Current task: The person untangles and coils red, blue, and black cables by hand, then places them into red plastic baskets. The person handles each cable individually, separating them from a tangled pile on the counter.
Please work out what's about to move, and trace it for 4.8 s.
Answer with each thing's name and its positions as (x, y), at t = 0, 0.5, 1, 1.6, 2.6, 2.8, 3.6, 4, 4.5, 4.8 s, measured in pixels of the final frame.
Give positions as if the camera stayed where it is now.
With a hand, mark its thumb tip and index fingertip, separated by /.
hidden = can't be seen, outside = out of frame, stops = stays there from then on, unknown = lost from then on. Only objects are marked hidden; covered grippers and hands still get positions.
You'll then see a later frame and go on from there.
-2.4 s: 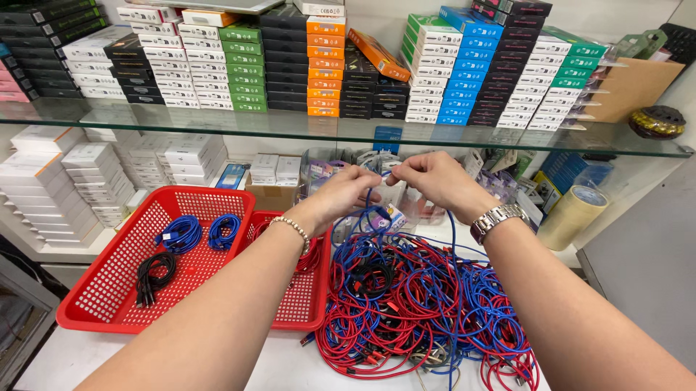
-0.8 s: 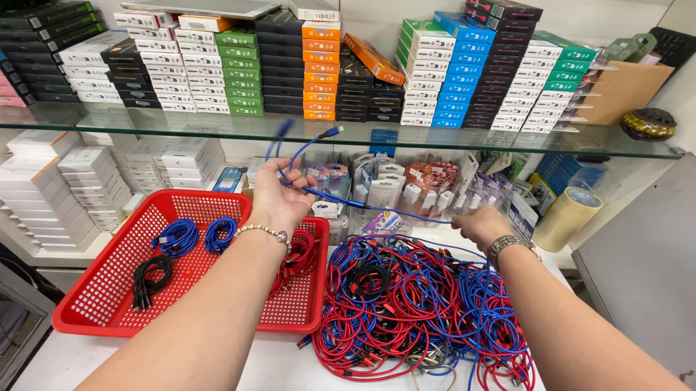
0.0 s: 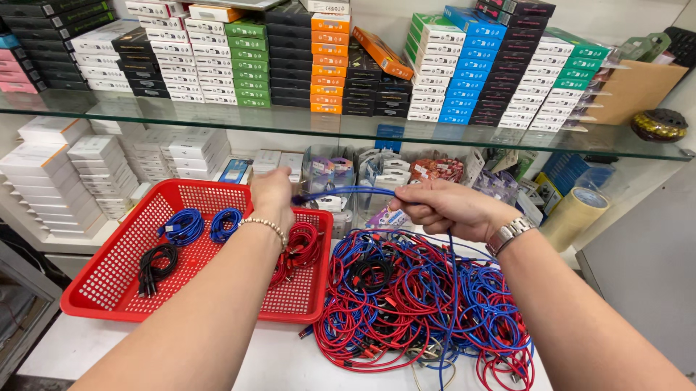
blue braided charging cable: (375, 191) (416, 172) (395, 173) (396, 180) (383, 191) (389, 197) (380, 205) (396, 178) (375, 209) (389, 171)
left hand: (292, 165)/(290, 170) (375, 169)/(374, 188) (355, 115)/(364, 114) (379, 192)/(387, 203) (388, 189)/(396, 202) (395, 170)/(413, 203) (389, 185)/(396, 210) (390, 129)/(405, 137) (395, 182)/(397, 219) (386, 127)/(396, 142)
right hand: (399, 190)/(394, 210) (448, 170)/(434, 183) (415, 207)/(400, 203) (474, 159)/(452, 173) (437, 160)/(421, 176) (453, 158)/(446, 161) (429, 161)/(414, 173) (409, 199)/(406, 209) (439, 164)/(426, 174) (420, 183)/(419, 199)

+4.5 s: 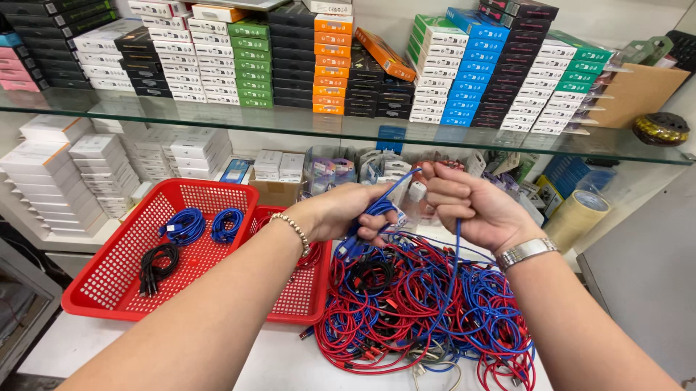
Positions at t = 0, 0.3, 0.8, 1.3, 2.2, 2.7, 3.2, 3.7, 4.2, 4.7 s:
blue braided charging cable: (375, 209) (389, 171) (340, 236) (373, 177) (377, 195) (392, 191) (375, 208) (313, 196) (227, 196) (219, 214)
left hand: (395, 182)/(397, 219) (387, 127)/(397, 142) (372, 224)/(359, 241) (365, 138)/(368, 152) (368, 180)/(368, 187) (383, 182)/(382, 188) (371, 197)/(364, 197) (308, 207)/(297, 189) (220, 208)/(217, 199) (214, 221)/(209, 217)
right hand: (440, 165)/(427, 174) (420, 184)/(419, 199) (378, 231)/(372, 242) (401, 199)/(393, 203) (422, 197)/(418, 199) (424, 185)/(399, 199) (384, 200)/(372, 180) (328, 191)/(321, 184) (245, 191)/(244, 184) (228, 208)/(232, 206)

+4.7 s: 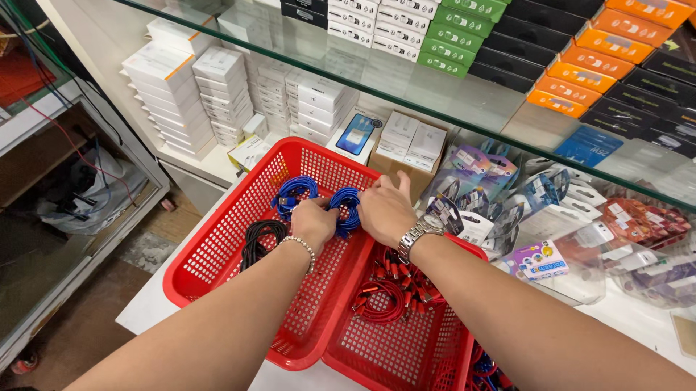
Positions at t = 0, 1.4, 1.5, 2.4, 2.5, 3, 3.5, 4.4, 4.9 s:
blue braided charging cable: (346, 209) (370, 246) stops
black charging cable: (537, 387) (537, 387) (537, 387) outside outside (667, 363) outside outside outside
left hand: (336, 211)/(330, 201) (585, 294)/(581, 291) (597, 311)/(596, 307) outside outside outside outside/(631, 382) outside outside
right hand: (361, 209)/(364, 205) (576, 325)/(563, 311) (588, 357)/(578, 345) outside outside outside outside outside outside

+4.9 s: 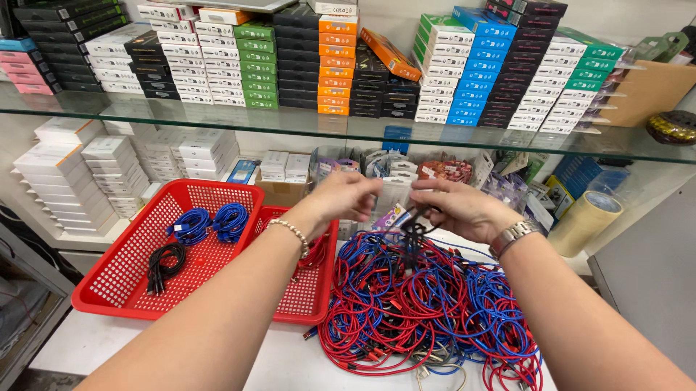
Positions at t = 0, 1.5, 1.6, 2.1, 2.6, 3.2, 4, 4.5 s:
black charging cable: (413, 234) (376, 190) (377, 184) (382, 176) (397, 190) (387, 207) (415, 194) (384, 214)
left hand: (378, 184)/(375, 198) (357, 168)/(371, 177) (357, 159)/(374, 166) (340, 163)/(359, 166) (352, 170)/(369, 170) (346, 181)/(360, 189) (350, 195)/(355, 197) (383, 186)/(389, 196)
right hand: (408, 195)/(399, 187) (419, 166)/(406, 153) (414, 175)/(397, 162) (441, 165)/(432, 177) (462, 152)/(442, 152) (421, 202)/(410, 195) (501, 194)/(487, 182) (404, 191)/(399, 198)

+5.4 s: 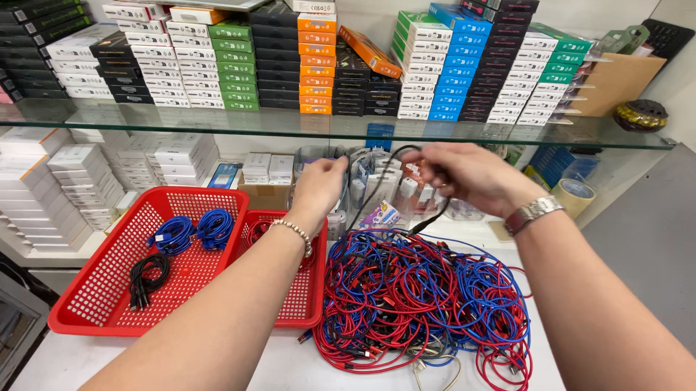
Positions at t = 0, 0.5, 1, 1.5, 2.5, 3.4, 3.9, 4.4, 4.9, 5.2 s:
black charging cable: (391, 168) (352, 201) (355, 201) (339, 187) (382, 201) (365, 209) (373, 156) (335, 201) (361, 170) (333, 187)
left hand: (340, 164)/(336, 170) (353, 154)/(367, 167) (319, 156)/(322, 153) (251, 172)/(264, 186) (354, 171)/(361, 203) (353, 169)/(359, 186) (319, 141)/(327, 145) (339, 168)/(348, 179) (344, 144)/(352, 158) (321, 135)/(335, 141)
right hand: (431, 151)/(410, 162) (359, 197)/(352, 187) (369, 206)/(364, 220) (421, 202)/(417, 220) (464, 270)/(472, 269) (379, 185)/(374, 194) (409, 174)/(403, 178) (354, 207)/(347, 221) (392, 163)/(386, 168) (337, 228)/(325, 249)

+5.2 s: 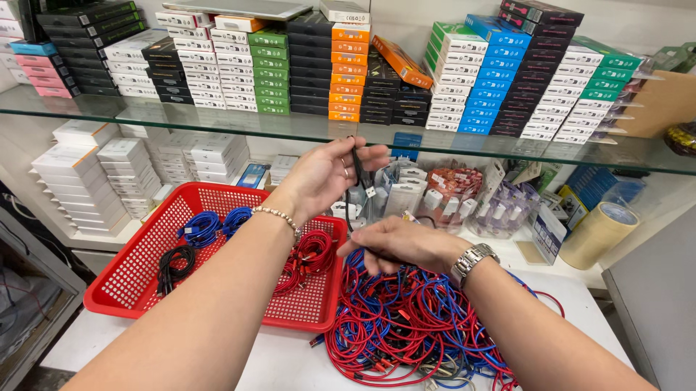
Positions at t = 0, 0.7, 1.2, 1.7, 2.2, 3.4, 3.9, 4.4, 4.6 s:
black charging cable: (357, 190) (375, 164) (381, 194) (360, 149) (363, 209) (376, 199) (386, 202) (379, 197) (386, 199)
left hand: (348, 138)/(362, 145) (356, 116)/(364, 124) (365, 189)/(361, 209) (334, 114)/(351, 117) (366, 198)/(365, 222) (379, 163)/(384, 185) (382, 186)/(373, 180) (373, 186)/(361, 186) (386, 186)/(388, 191)
right hand: (358, 231)/(345, 251) (406, 184)/(393, 192) (397, 192)/(390, 202) (384, 202)/(368, 204) (410, 189)/(402, 198) (411, 179)/(401, 182) (403, 196)/(411, 191) (388, 196)/(394, 189) (389, 190)/(394, 172)

